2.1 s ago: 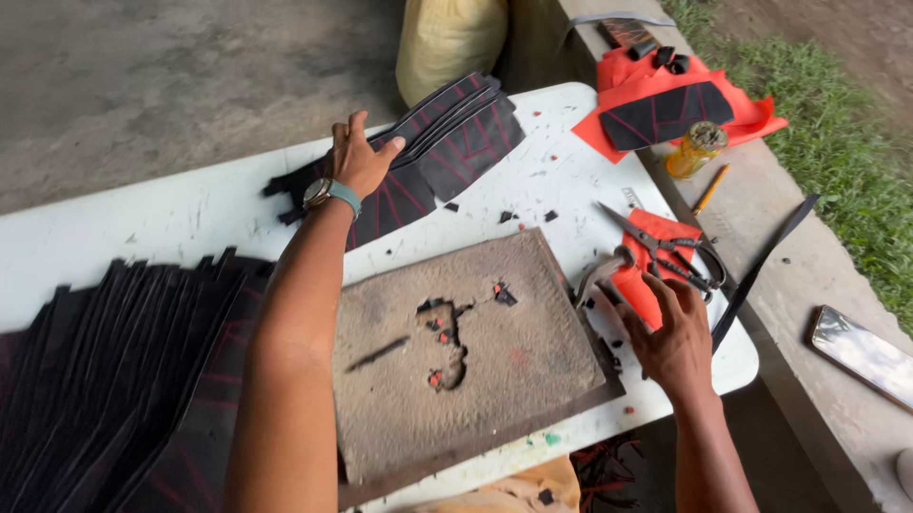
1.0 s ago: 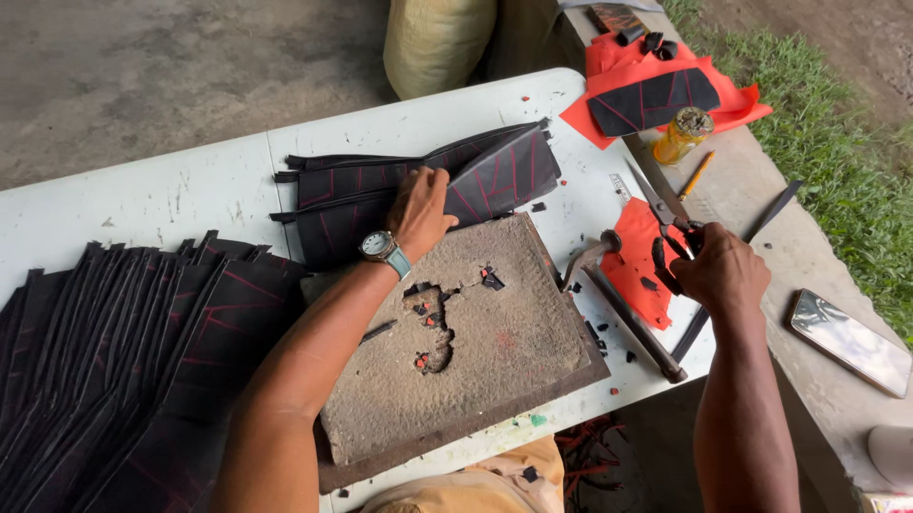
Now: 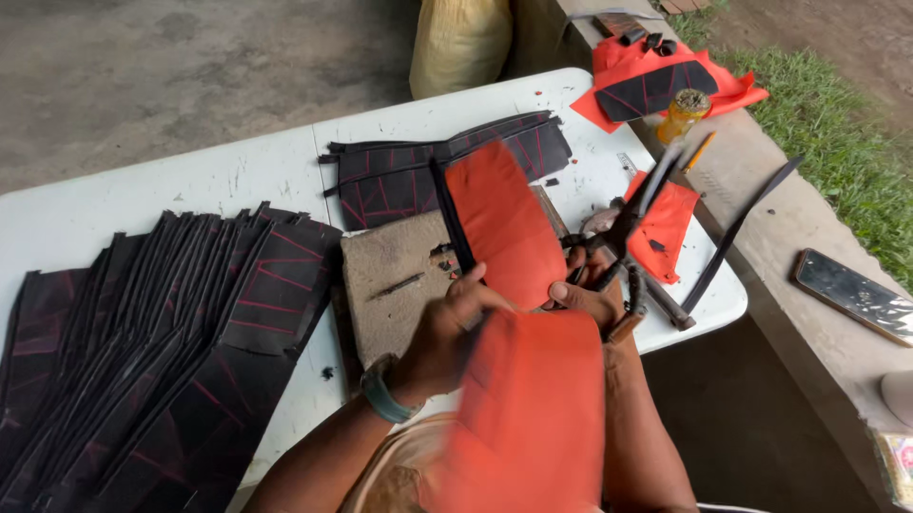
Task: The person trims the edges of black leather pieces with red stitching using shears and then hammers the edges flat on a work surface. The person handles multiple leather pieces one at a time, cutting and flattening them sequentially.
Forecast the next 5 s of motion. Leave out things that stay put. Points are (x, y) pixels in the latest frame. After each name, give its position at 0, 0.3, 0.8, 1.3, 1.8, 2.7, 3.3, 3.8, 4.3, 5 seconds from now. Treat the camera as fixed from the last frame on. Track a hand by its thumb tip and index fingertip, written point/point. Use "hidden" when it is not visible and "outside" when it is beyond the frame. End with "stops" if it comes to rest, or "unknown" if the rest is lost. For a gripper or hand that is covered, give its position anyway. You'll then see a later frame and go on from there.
large metal shears: (628, 221) (643, 211) (594, 191) (577, 205) (570, 223) (561, 224) (564, 224) (568, 236) (581, 244) (578, 270)
black leather piece with red stitching and orange lining: (516, 313) (482, 190) (505, 186) (515, 202) (508, 212) (506, 215) (508, 219) (502, 215) (527, 232) (507, 284)
left hand: (503, 308)/(515, 302) (464, 247)/(474, 228) (495, 229)/(496, 195) (490, 237)/(491, 202) (491, 246)/(488, 209) (490, 255)/(478, 219) (492, 265)/(483, 219) (477, 208)/(474, 208) (483, 219)/(491, 201) (545, 239)/(550, 218)
right hand: (553, 282)/(572, 258) (551, 259)/(580, 238) (550, 246)/(556, 218) (545, 251)/(551, 239) (536, 256)/(548, 250) (519, 266)/(529, 236) (513, 266)/(527, 234) (511, 284)/(536, 251) (517, 282)/(535, 243) (562, 309)/(577, 301)

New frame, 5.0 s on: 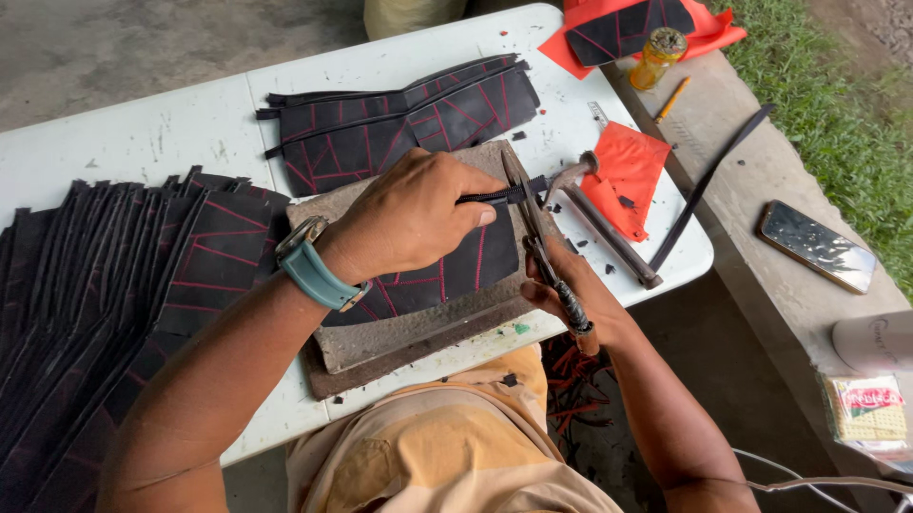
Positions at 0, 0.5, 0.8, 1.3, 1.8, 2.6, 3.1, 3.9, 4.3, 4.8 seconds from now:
large metal shears: (536, 239) (546, 241) (553, 249) (589, 235) (603, 227) (637, 157) (589, 177) (503, 291) stops
black leather piece with red stitching and orange lining: (456, 264) (468, 267) (467, 271) (457, 317) (486, 315) (498, 216) (463, 187) (444, 189) (446, 198) (444, 197)
left hand: (495, 212)/(501, 186) (510, 214)/(514, 191) (501, 221)/(506, 199) (419, 342)/(404, 305) (448, 344)/(430, 339) (493, 298)/(515, 267) (465, 250)/(479, 225) (448, 233)/(462, 205) (449, 237)/(461, 210) (448, 238)/(461, 213)
right hand: (521, 283)/(536, 272) (531, 282)/(541, 268) (535, 281)/(548, 300) (561, 264)/(566, 278) (568, 252)/(559, 256) (547, 230)/(537, 158) (528, 237)/(526, 234) (473, 323)/(471, 272) (479, 325)/(475, 264) (486, 319)/(487, 314)

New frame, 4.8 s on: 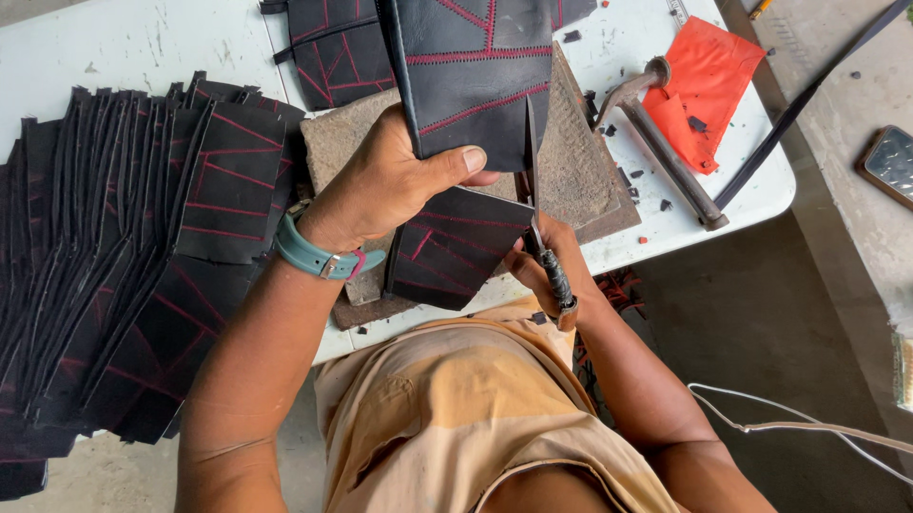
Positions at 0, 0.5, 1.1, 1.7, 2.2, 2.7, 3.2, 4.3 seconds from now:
large metal shears: (532, 214) (525, 254) (524, 247) (532, 248) (530, 247) (532, 236) (532, 227) (533, 222)
black leather piece with red stitching and orange lining: (475, 103) (497, 99) (515, 111) (539, 107) (555, 111) (551, 101) (479, 98) (469, 114)
left hand: (477, 156)/(494, 124) (442, 169)/(458, 148) (462, 174)/(460, 148) (469, 171)/(469, 146) (479, 185)/(487, 148) (476, 179)/(486, 132) (491, 165)/(502, 127) (490, 181)/(499, 144)
right hand: (510, 250)/(511, 245) (529, 310)/(522, 285) (526, 298)/(527, 272) (530, 292)/(546, 284) (527, 295)/(527, 274) (530, 292)/(532, 273) (510, 280)/(499, 203) (514, 287)/(502, 250)

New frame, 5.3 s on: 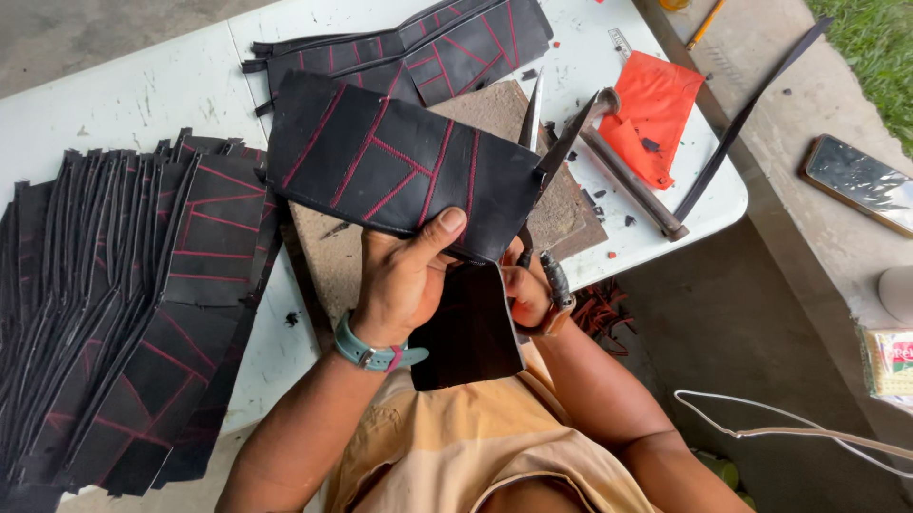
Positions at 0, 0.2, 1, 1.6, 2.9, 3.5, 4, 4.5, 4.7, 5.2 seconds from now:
large metal shears: (542, 174) (538, 169) (555, 132) (520, 244) (482, 267) (476, 257) (469, 247) (470, 247) (476, 242) (529, 227)
black leather piece with red stitching and orange lining: (411, 171) (406, 174) (370, 215) (324, 163) (358, 154) (332, 179) (328, 182) (330, 193) (325, 189) (408, 173)
left hand: (454, 220)/(442, 181) (451, 223)/(442, 187) (421, 312)/(418, 308) (382, 217)/(367, 161) (408, 223)/(399, 208) (420, 210)/(419, 197) (417, 215)/(418, 201) (423, 225)/(424, 212) (439, 251)/(424, 218) (365, 188)/(333, 173)
right hand: (491, 272)/(464, 227) (493, 275)/(464, 227) (487, 197)/(491, 176) (506, 303)/(506, 287) (495, 305)/(499, 297) (462, 298)/(453, 278) (461, 296)/(463, 277) (460, 293)/(463, 279) (465, 291)/(469, 280) (499, 292)/(492, 270)

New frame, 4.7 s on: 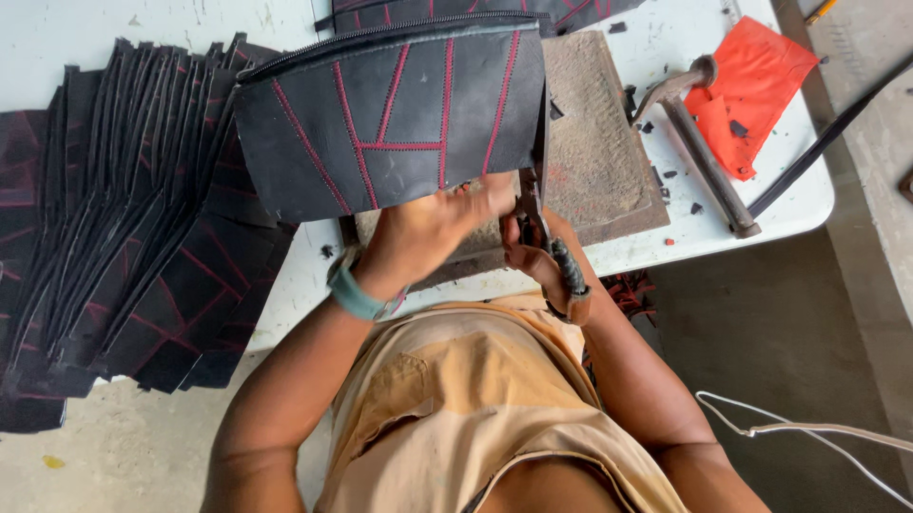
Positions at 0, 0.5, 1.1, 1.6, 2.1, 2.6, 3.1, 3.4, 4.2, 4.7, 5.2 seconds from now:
large metal shears: (534, 207) (605, 198) (576, 161) (562, 136) (542, 211) (535, 150) (527, 139) (565, 165) (613, 136) (633, 124) (682, 78)
black leather piece with red stitching and orange lining: (392, 121) (499, 116) (521, 209) (509, 262) (444, 256) (496, 252) (493, 277) (504, 278) (489, 265) (494, 254) (498, 157)
left hand: (504, 209)/(492, 171) (446, 124)/(410, 103) (583, 117)/(546, 92) (562, 138)/(553, 125) (545, 167)/(525, 138) (539, 151)/(520, 139) (518, 159)/(492, 160) (509, 162)/(488, 160) (506, 174)/(496, 167) (496, 152)/(472, 117) (460, 242)/(410, 272)
right hand: (512, 257)/(519, 245) (559, 264)/(557, 239) (568, 241)/(520, 191) (562, 242)/(509, 187) (572, 283)/(537, 260) (553, 253)/(502, 219) (545, 251)/(500, 197) (581, 218)/(514, 206) (524, 187)/(531, 168) (539, 174)/(548, 160) (607, 96)/(604, 100)

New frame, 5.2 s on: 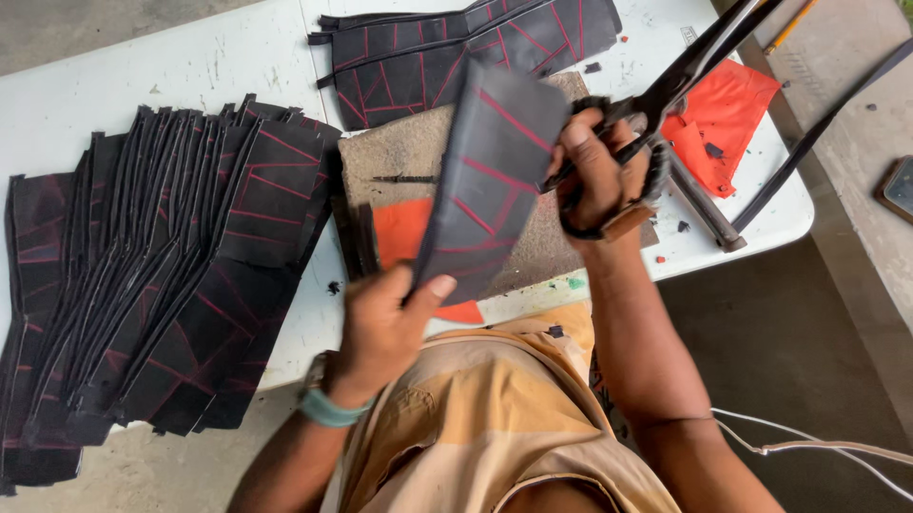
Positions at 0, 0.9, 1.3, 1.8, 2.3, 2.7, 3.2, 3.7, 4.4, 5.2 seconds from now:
large metal shears: (649, 108) (695, 44) (682, 45) stops
metal hammer: (696, 197) (696, 197) (696, 197) (696, 197) (675, 121) (720, 111) (695, 148) (678, 156) (716, 100) (710, 109)
black leather piece with red stitching and orange lining: (482, 192) (463, 247) (484, 281) (483, 284) (457, 214) (459, 214) (448, 224) (437, 234) (451, 223) (477, 214)
left hand: (453, 271)/(409, 302) (426, 270)/(436, 276) (418, 198)/(420, 172) (391, 172)/(384, 160) (287, 234)/(292, 227) (335, 276)/(325, 308) (326, 296)/(340, 263) (312, 294)/(328, 269) (327, 292)/(340, 266) (357, 277)/(367, 251)
right hand: (579, 130)/(578, 133) (705, 75)/(725, 48) (645, 162)/(642, 141) (577, 274)/(569, 263) (684, 159)/(706, 133) (702, 148)/(711, 143) (694, 162)/(708, 145) (704, 165)/(702, 161) (713, 120)/(717, 127) (705, 134)/(724, 157)

